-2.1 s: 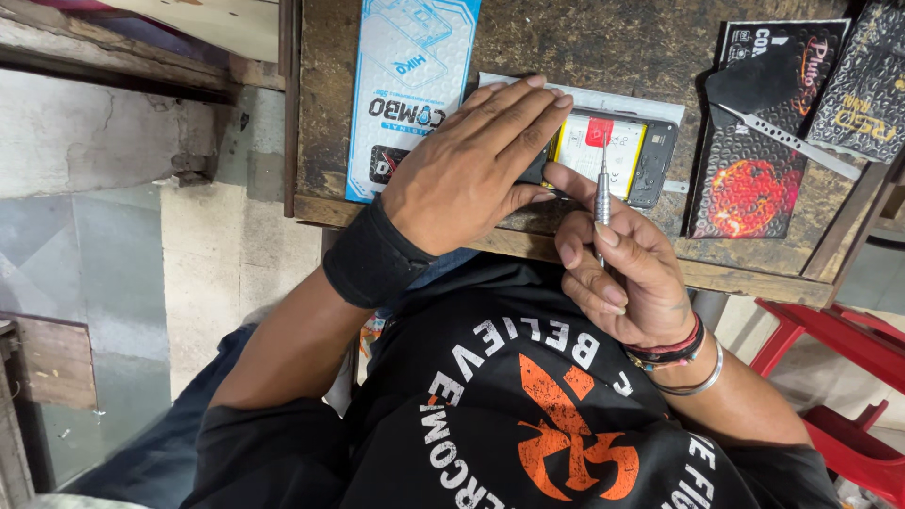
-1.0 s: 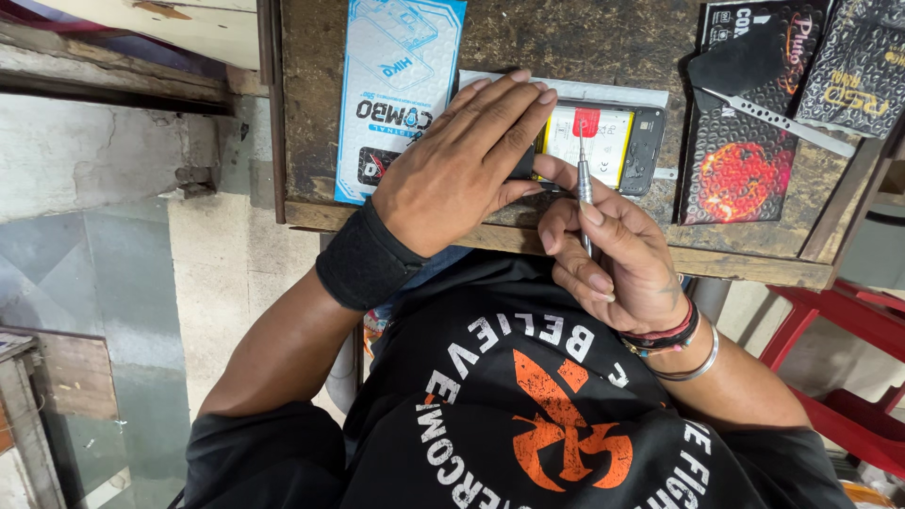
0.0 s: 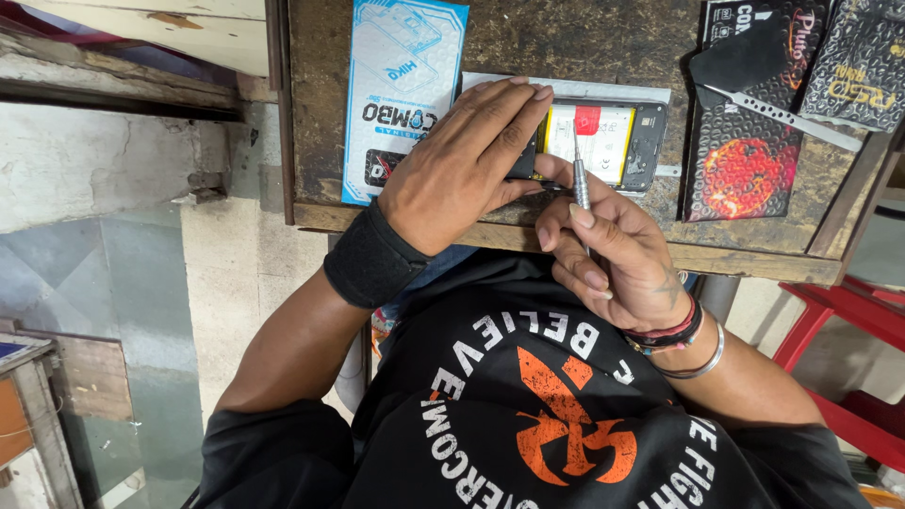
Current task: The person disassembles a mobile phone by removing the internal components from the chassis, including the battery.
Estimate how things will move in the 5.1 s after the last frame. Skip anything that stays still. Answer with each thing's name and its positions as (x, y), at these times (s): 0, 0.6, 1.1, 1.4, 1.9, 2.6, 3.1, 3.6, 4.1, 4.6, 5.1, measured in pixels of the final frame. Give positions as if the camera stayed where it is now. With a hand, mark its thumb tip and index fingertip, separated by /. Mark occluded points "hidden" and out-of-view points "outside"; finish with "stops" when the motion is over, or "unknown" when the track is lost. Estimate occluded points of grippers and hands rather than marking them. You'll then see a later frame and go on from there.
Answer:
opened smartphone with yellow-edged battery: (575, 141) (572, 140) (567, 138) (562, 139) (561, 139) (559, 144) (553, 144) (554, 145) (562, 158) (559, 160) (553, 160)
silver precision screwdriver: (581, 191) (721, 95) (708, 136) stops
black motherboard cover with camera window: (514, 148) (514, 148) (514, 140) (507, 139) (497, 141) (498, 147) stops
left hand: (525, 193)/(543, 92) (539, 198)/(536, 70) (541, 204)/(521, 61) (541, 202)/(516, 55) (538, 194)/(496, 49) (494, 189)/(494, 136) (476, 205)/(467, 196) (464, 202)/(457, 200) (471, 27)/(469, 9) unknown
right hand: (583, 212)/(543, 166) (719, 137)/(739, 82) (534, 210)/(535, 84) (522, 199)/(524, 85) (527, 192)/(526, 87) (517, 208)/(538, 78) (527, 198)/(548, 80) (528, 184)/(553, 92) (526, 223)/(576, 112) (534, 214)/(585, 109) (535, 214)/(583, 111)

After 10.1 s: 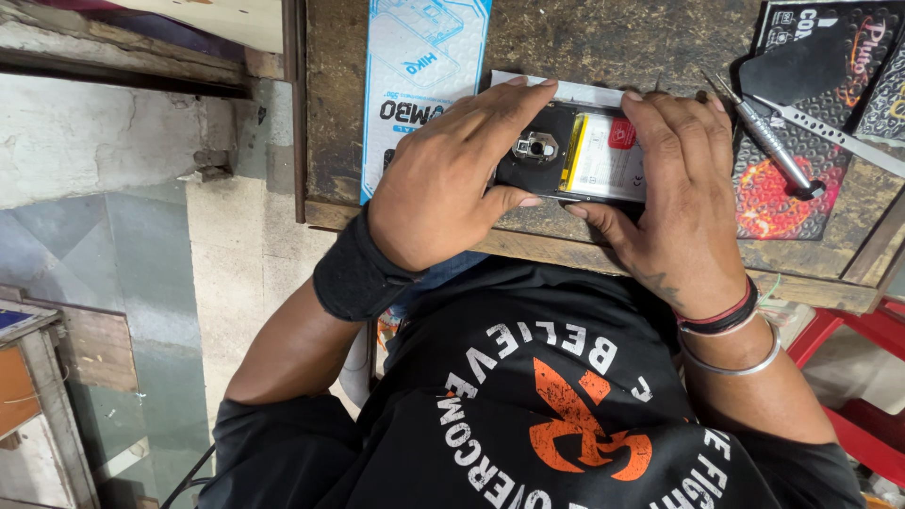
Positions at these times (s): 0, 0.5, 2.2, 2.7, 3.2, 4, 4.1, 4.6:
opened smartphone with yellow-edged battery: (593, 153) (598, 153) (599, 173) (599, 173) (599, 173) (583, 147) stops
silver precision screwdriver: (768, 140) (768, 140) (729, 155) (731, 164) (737, 117) (697, 76) stops
black motherboard cover with camera window: (536, 146) (536, 146) (558, 23) outside hidden hidden hidden hidden
left hand: (532, 204)/(546, 80) (536, 214)/(551, 85) (560, 110)/outside outside (510, 63)/(504, 12) (498, 205)/(495, 106) (497, 199)/(499, 113) (501, 160)/(498, 105)
right hand: (565, 211)/(629, 99) (670, 197)/(742, 122) (721, 173)/(736, 152) (712, 178)/(734, 150) (743, 185)/(755, 151) (599, 207)/(653, 104) (598, 210)/(651, 109) (652, 161)/(649, 134)

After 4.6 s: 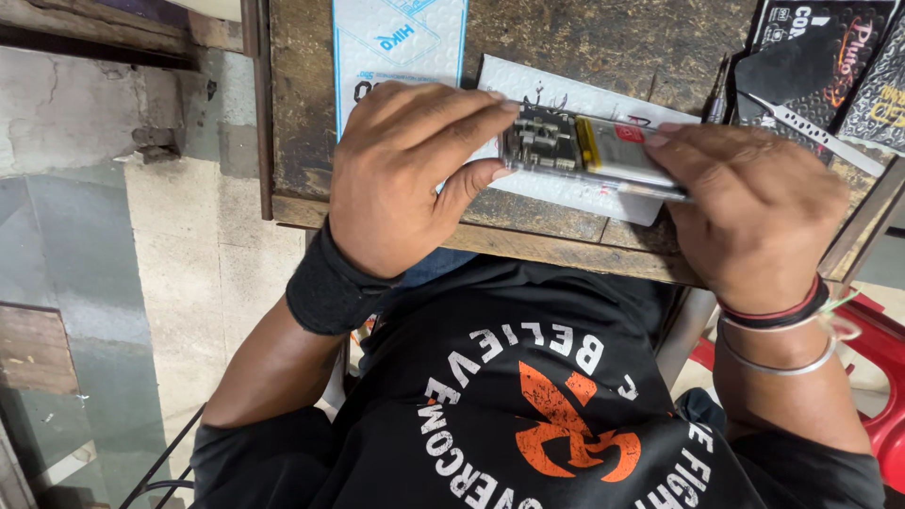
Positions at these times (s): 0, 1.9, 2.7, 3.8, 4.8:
opened smartphone with yellow-edged battery: (601, 151) (700, 125) (767, 125) (598, 122) (575, 125)
left hand: (506, 164)/(506, 103) outside (508, 124)/(524, 69) (481, 104)/(503, 58) (514, 173)/(520, 63)
right hand: (664, 171)/(665, 142) (738, 179)/(725, 179) (795, 187)/(805, 139) (661, 153)/(625, 125) (569, 136)/(570, 122)

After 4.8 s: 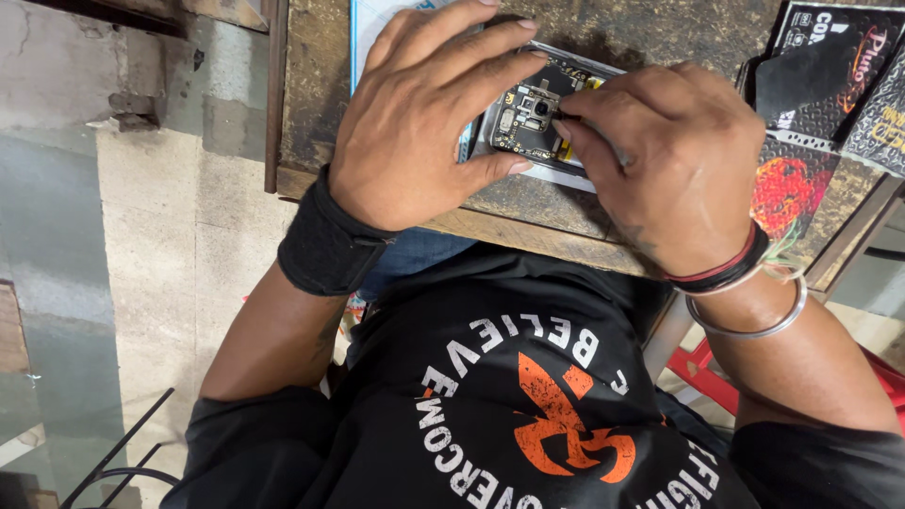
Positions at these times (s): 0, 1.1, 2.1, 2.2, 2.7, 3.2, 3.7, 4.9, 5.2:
opened smartphone with yellow-edged battery: (587, 119) (569, 131) (568, 129) (570, 129) (565, 129) (566, 129) (565, 130) (583, 126) (572, 126)
left hand: (519, 167)/(535, 57) (517, 167)/(525, 51) (518, 170)/(526, 55) (518, 170)/(529, 55) (516, 169)/(524, 52) (517, 170)/(524, 52) (515, 167)/(522, 52) (513, 165)/(518, 42) (511, 174)/(522, 39)
right hand: (579, 130)/(582, 115) (551, 127)/(556, 123) (546, 125)/(562, 121) (553, 127)/(563, 120) (553, 124)/(562, 120) (542, 124)/(553, 113) (544, 120)/(552, 110) unknown

